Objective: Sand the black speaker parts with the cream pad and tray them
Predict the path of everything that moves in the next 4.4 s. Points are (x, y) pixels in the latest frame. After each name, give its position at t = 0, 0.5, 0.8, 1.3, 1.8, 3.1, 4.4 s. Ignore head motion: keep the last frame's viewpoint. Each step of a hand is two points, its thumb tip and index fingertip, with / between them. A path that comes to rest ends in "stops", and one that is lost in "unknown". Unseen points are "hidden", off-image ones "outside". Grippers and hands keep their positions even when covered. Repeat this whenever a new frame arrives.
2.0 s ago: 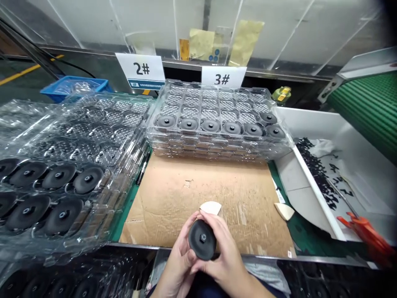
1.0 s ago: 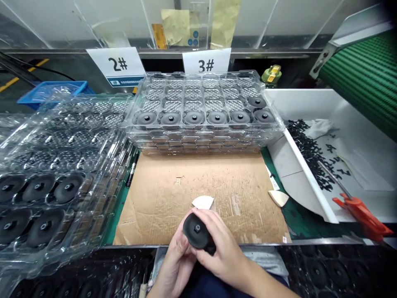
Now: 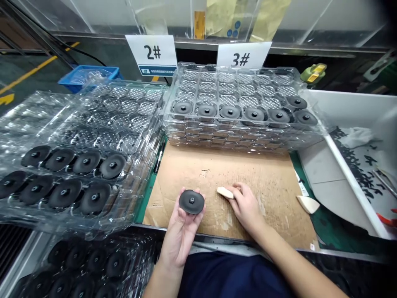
black speaker part stack: (192, 202) (226, 209) (245, 220) (268, 220) hidden (244, 213) (248, 235)
cream sanding pad: (225, 193) (252, 195) (264, 201) (315, 238) (310, 219) (259, 226) (253, 214)
left hand: (182, 205)/(184, 188) (221, 214)/(217, 191) (251, 217)/(240, 196) (271, 221)/(255, 197) unknown
right hand: (229, 195)/(225, 188) (255, 208)/(244, 193) (273, 224)/(254, 210) (305, 239)/(290, 229) (315, 226)/(288, 223) (268, 239)/(252, 220) (257, 215)/(246, 202)

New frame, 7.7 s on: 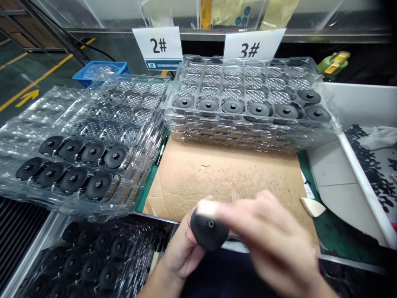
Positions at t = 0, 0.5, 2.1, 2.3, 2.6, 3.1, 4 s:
black speaker part stack: (210, 227) (203, 233) hidden (229, 229) (224, 225) (224, 213) (212, 205)
cream sanding pad: (210, 209) (225, 208) (226, 218) (225, 200) (241, 207) (229, 225) (224, 213)
left hand: (197, 231)/(211, 202) (192, 246)/(209, 205) unknown
right hand: (240, 217)/(219, 203) (242, 210)/(221, 207) (245, 237)/(217, 228) (248, 215)/(226, 206) (249, 210)/(241, 198) (260, 240)/(233, 226) (240, 225)/(227, 207)

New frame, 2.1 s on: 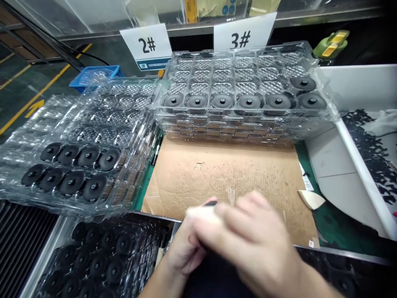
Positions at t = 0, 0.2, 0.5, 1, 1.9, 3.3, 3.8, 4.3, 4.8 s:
black speaker part stack: hidden (213, 225) (206, 222) (209, 210) (199, 202) (197, 206) (209, 209) (203, 215) hidden
cream sanding pad: (202, 214) (206, 197) (230, 203) (208, 221) (207, 210) (235, 222) (238, 202) (214, 232) (197, 227)
right hand: (217, 233)/(194, 225) (227, 211)/(205, 203) (238, 206)/(230, 194) (238, 235)/(211, 223) (223, 221)/(209, 204) (237, 221)/(228, 206) (240, 219)/(229, 196) (231, 234)/(209, 220) (221, 234)/(197, 223)

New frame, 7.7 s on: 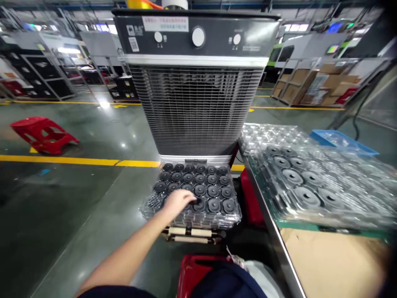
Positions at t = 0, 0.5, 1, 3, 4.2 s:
black speaker part stack: (197, 202) (155, 199) hidden hidden hidden
empty clear plastic tray: (273, 138) (273, 138) (273, 138) (266, 136) (265, 134)
left hand: (196, 200)/(195, 199) (156, 192)/(156, 189) (257, 226)/(267, 231) (251, 149)/(253, 146) (260, 137)/(259, 136)

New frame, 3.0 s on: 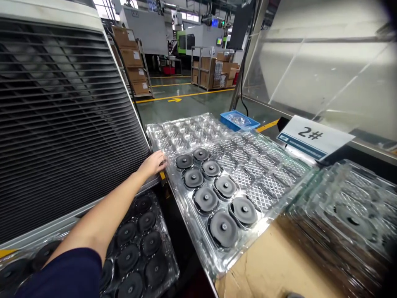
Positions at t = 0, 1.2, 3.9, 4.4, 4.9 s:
empty clear plastic tray: (186, 134) (184, 132) (208, 104) outside outside
left hand: (168, 164)/(170, 158) (169, 147)/(169, 145) (169, 100)/(165, 108) unknown

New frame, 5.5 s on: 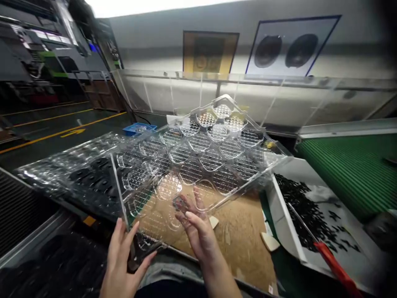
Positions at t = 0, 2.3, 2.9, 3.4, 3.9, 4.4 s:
empty clear plastic tray: (195, 170) hidden outside outside (25, 272) (78, 228)
right hand: (188, 215)/(195, 189) outside (92, 262)/(96, 247) (100, 269)/(99, 251) (124, 273)/(116, 274) (176, 209)/(176, 190)

